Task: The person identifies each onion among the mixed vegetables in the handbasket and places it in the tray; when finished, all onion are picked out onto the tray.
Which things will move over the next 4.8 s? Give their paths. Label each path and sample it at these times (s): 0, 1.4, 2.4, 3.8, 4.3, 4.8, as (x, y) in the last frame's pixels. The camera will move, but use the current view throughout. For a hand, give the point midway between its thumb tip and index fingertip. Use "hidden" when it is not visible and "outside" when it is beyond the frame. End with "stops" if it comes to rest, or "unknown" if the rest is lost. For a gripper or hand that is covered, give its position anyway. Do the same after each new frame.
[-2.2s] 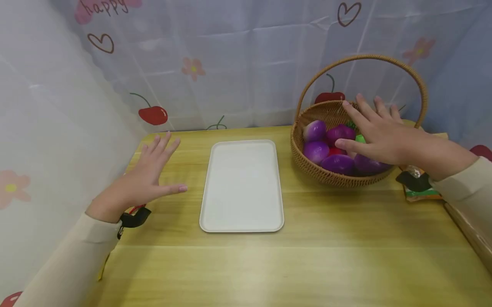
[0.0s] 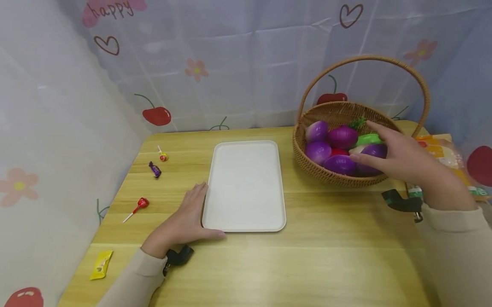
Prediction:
purple onion: (373, 159) (373, 158) (373, 156) (342, 149) (308, 152) (276, 173)
right hand: (361, 139) (363, 157) (364, 150) (335, 143) (297, 150) (267, 171)

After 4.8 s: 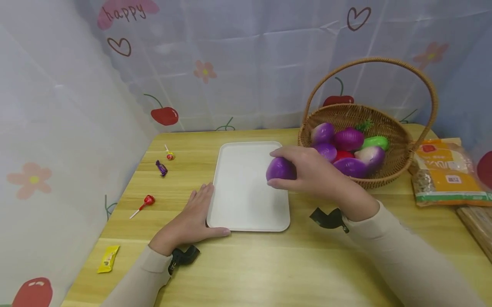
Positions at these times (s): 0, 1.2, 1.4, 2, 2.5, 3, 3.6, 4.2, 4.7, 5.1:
purple onion: (281, 172) (278, 201) (277, 207) (274, 213) stops
right hand: (272, 170) (268, 203) (268, 208) (265, 215) (264, 214) (270, 202) (278, 190) (305, 158) (342, 134) (356, 131)

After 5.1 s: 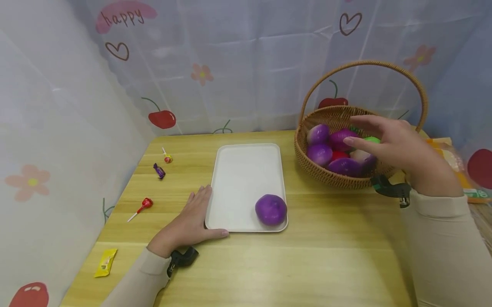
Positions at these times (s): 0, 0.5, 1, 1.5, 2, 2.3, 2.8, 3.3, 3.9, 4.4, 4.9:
right hand: (350, 131) (349, 135) (346, 139) (343, 144) (340, 148) (339, 150) (339, 156) (337, 160) (338, 163) (340, 165) (340, 168)

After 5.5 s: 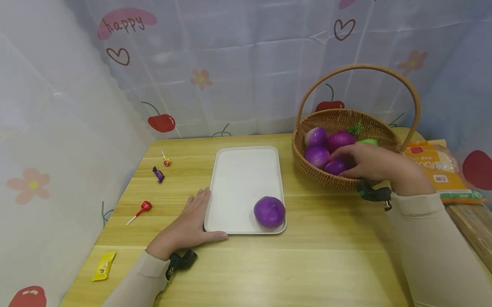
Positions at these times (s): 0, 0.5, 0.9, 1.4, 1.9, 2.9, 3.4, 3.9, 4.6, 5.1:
purple onion: (338, 167) (337, 166) (338, 164) (339, 160) (339, 157) (311, 140) (285, 141) (265, 156) (264, 176) (266, 184)
right hand: (336, 170) (334, 167) (335, 163) (337, 155) (337, 151) (311, 135) (284, 137) (263, 149) (260, 171) (262, 178)

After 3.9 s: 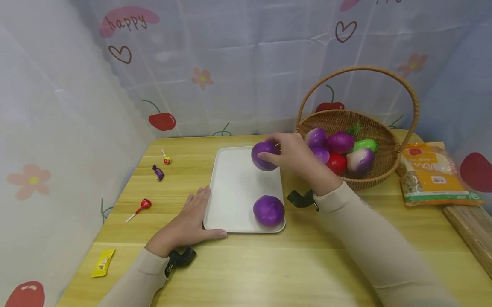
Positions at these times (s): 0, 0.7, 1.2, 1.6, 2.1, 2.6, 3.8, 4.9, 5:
purple onion: (265, 156) (264, 176) (266, 183) stops
right hand: (264, 149) (261, 171) (262, 178) (263, 175) (266, 170) (274, 159) (327, 134) (354, 135) (355, 137)

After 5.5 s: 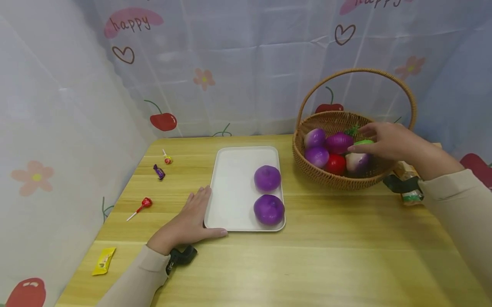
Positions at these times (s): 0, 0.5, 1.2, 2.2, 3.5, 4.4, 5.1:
right hand: (356, 142) (356, 144) (356, 148) (354, 151) (354, 156) stops

